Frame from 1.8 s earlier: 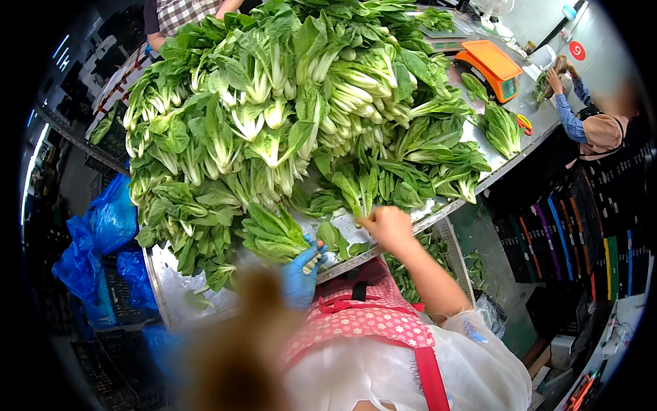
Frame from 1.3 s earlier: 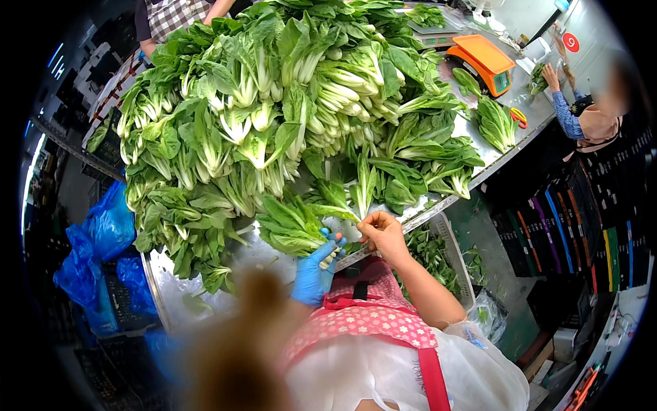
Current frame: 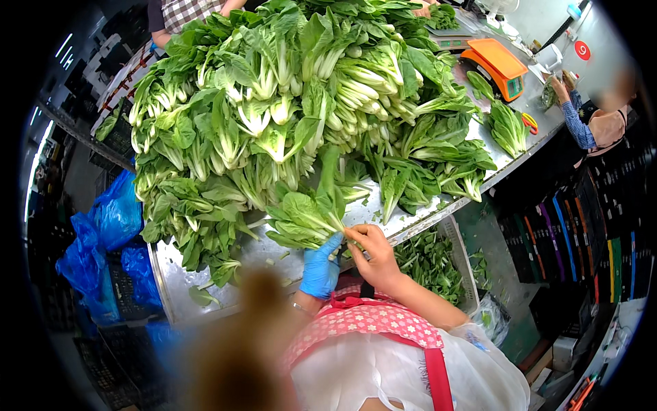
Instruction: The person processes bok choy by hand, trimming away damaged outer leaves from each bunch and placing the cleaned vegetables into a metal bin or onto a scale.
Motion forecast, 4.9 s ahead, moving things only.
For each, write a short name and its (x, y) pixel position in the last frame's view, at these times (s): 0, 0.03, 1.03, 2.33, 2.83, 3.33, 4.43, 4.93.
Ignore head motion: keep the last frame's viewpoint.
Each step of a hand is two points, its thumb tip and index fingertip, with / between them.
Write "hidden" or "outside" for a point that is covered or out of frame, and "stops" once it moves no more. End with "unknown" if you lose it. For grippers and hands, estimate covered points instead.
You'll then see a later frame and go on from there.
bunch of trimmed bok choy: (305, 223) (304, 221) (283, 229) (330, 211) (472, 165) (492, 136) (494, 128) (504, 128)
left hand: (338, 237)/(332, 223) (337, 236)/(331, 222) (317, 241)/(309, 229) (355, 241)/(350, 225) (282, 211)/(240, 169) (341, 178)/(308, 130) (389, 209)/(357, 167) (317, 211)/(290, 172)
right hand: (352, 244)/(350, 232) (351, 246)/(349, 232) (367, 229)/(374, 225) (359, 244)/(367, 218) (455, 174)/(458, 163) (486, 151)/(505, 134) (492, 148)/(503, 131) (494, 125)/(509, 103)

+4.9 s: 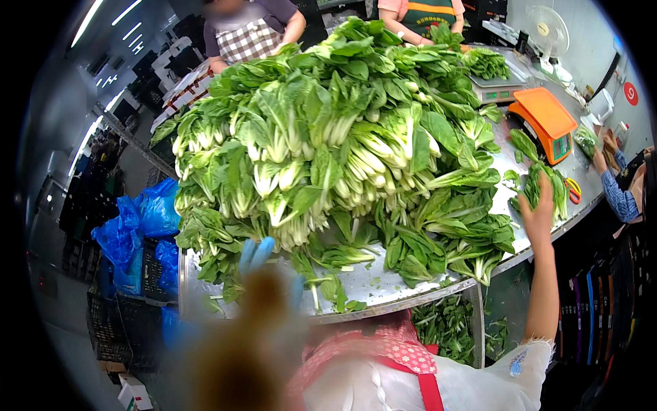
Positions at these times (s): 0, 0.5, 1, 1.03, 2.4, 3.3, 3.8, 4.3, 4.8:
large handful of untrimmed bok choy: (328, 113) (299, 120) (299, 100) (300, 100) (368, 256) (361, 258) (373, 247) stops
leafy bok choy head: hidden hidden hidden hidden hidden hidden hidden (406, 244) (404, 230)
left hand: (298, 275)/(272, 243) (294, 169)/(263, 123) (298, 130)/(272, 110) (299, 129)/(272, 109) (354, 306)/(343, 277) (314, 312)/(319, 292) (365, 305)/(365, 279) (348, 297)/(353, 285) (374, 290)/(387, 268)
right hand: (523, 198)/(542, 172) (320, 136)/(360, 103) (301, 115)/(339, 87) (302, 116)/(339, 89) (377, 266)/(401, 233) (371, 290)/(386, 290) (377, 286)/(381, 281) (411, 277)/(422, 279) (425, 246)/(433, 239)

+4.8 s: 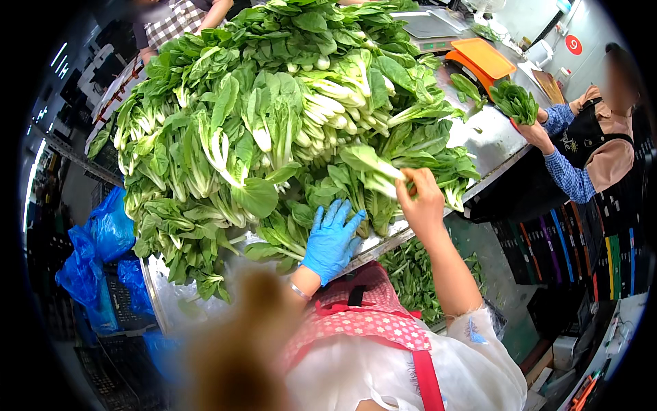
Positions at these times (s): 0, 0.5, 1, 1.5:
leafy bok choy head: (374, 170) (379, 167) (413, 148) (390, 212)
left hand: (356, 239)/(364, 212) (389, 225)/(399, 197) (395, 218)/(400, 194) (385, 237)/(390, 222)
right hand: (399, 182)/(405, 174) (401, 178)/(403, 168) (443, 164)/(432, 160) (396, 236)/(381, 232)

